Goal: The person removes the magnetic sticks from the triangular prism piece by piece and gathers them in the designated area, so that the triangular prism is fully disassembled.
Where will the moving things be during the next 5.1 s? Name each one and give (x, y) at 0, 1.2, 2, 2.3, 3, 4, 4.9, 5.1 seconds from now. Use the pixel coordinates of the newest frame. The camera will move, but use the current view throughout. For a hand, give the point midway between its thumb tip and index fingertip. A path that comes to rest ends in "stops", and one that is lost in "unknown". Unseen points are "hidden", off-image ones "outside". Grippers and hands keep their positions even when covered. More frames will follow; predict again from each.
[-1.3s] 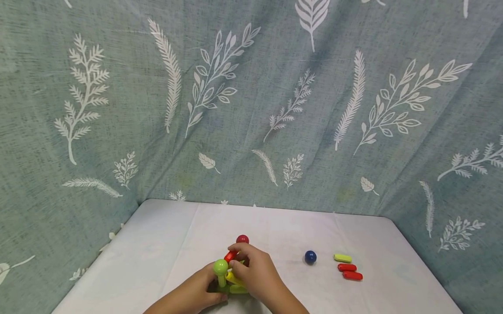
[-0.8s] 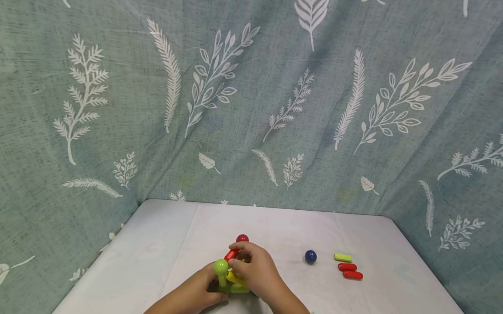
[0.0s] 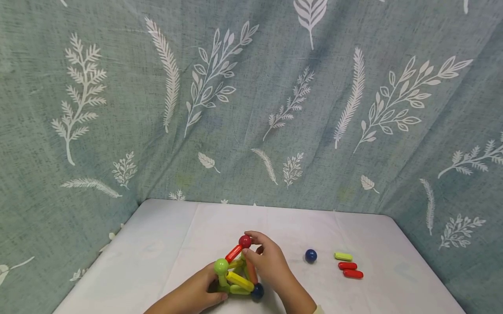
red magnetic ball: (244, 242) (245, 241) (248, 239) (248, 240) (252, 242) (292, 241) (301, 252) (301, 252)
right hand: (233, 241) (235, 237) (237, 237) (237, 237) (242, 238) (281, 239) (290, 251) (290, 251)

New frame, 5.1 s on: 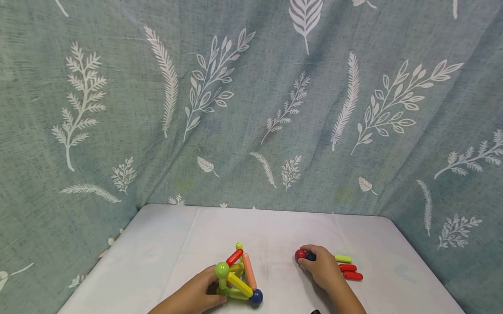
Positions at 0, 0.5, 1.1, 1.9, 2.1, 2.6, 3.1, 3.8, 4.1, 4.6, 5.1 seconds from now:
long peach magnetic stick: (249, 270) (249, 270) (249, 271) (249, 269) (250, 270) (253, 270) (261, 262) (342, 251) (358, 254) (376, 261) (379, 266)
right hand: (290, 254) (269, 250) (239, 270) (239, 276) (238, 276) (241, 273) (250, 265) (331, 253) (348, 256) (365, 263) (370, 267)

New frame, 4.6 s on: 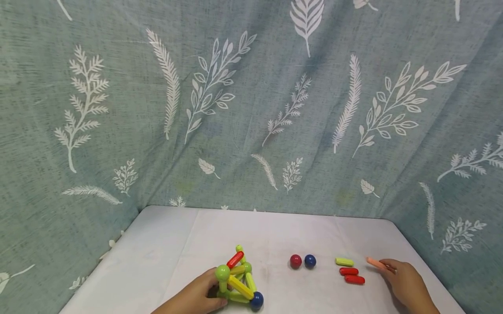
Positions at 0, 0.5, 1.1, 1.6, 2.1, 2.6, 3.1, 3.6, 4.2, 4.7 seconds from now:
short lime green magnetic stick: (240, 251) (240, 251) (240, 251) (240, 251) (240, 251) (243, 254) (245, 256) (247, 256) (251, 254) (266, 258)
right hand: (367, 266) (372, 271) (373, 259) (304, 253) (259, 259) (236, 262) (236, 262) (235, 260) (240, 257) (258, 261)

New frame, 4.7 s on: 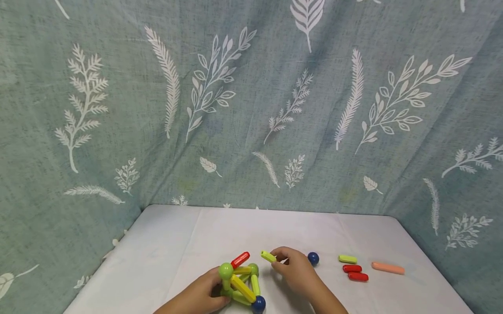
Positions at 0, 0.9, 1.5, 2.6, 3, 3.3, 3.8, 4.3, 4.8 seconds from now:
short lime green magnetic stick: (269, 256) (332, 271) (351, 283) (359, 286) stops
right hand: (260, 260) (323, 273) (342, 286) (351, 290) (352, 286) (292, 291) (240, 293) (235, 264) (231, 257)

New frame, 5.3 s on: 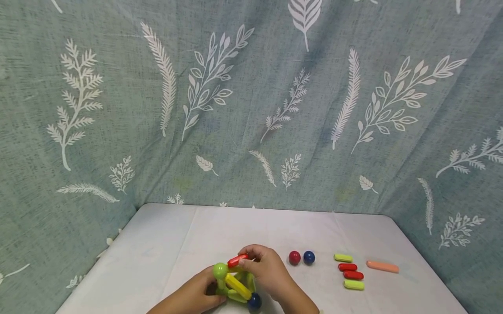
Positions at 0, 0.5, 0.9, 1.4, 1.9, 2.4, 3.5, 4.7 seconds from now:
short red magnetic stick: (238, 260) (241, 262) (245, 262) (262, 268) (284, 276) (308, 281) (352, 300) (358, 291)
right hand: (229, 260) (232, 261) (236, 262) (253, 267) (276, 274) (300, 280) (343, 298) (352, 294)

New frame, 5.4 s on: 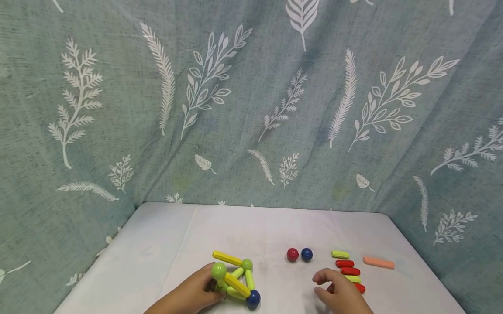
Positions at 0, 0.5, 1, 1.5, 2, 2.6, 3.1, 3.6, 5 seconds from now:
long yellow magnetic stick: (237, 285) (237, 285) (237, 284) (237, 285) (235, 285) (236, 282) (239, 277) (243, 272) (252, 262)
right hand: (302, 286) (257, 287) (235, 286) (233, 293) (231, 293) (233, 285) (240, 277) (245, 268) (255, 257)

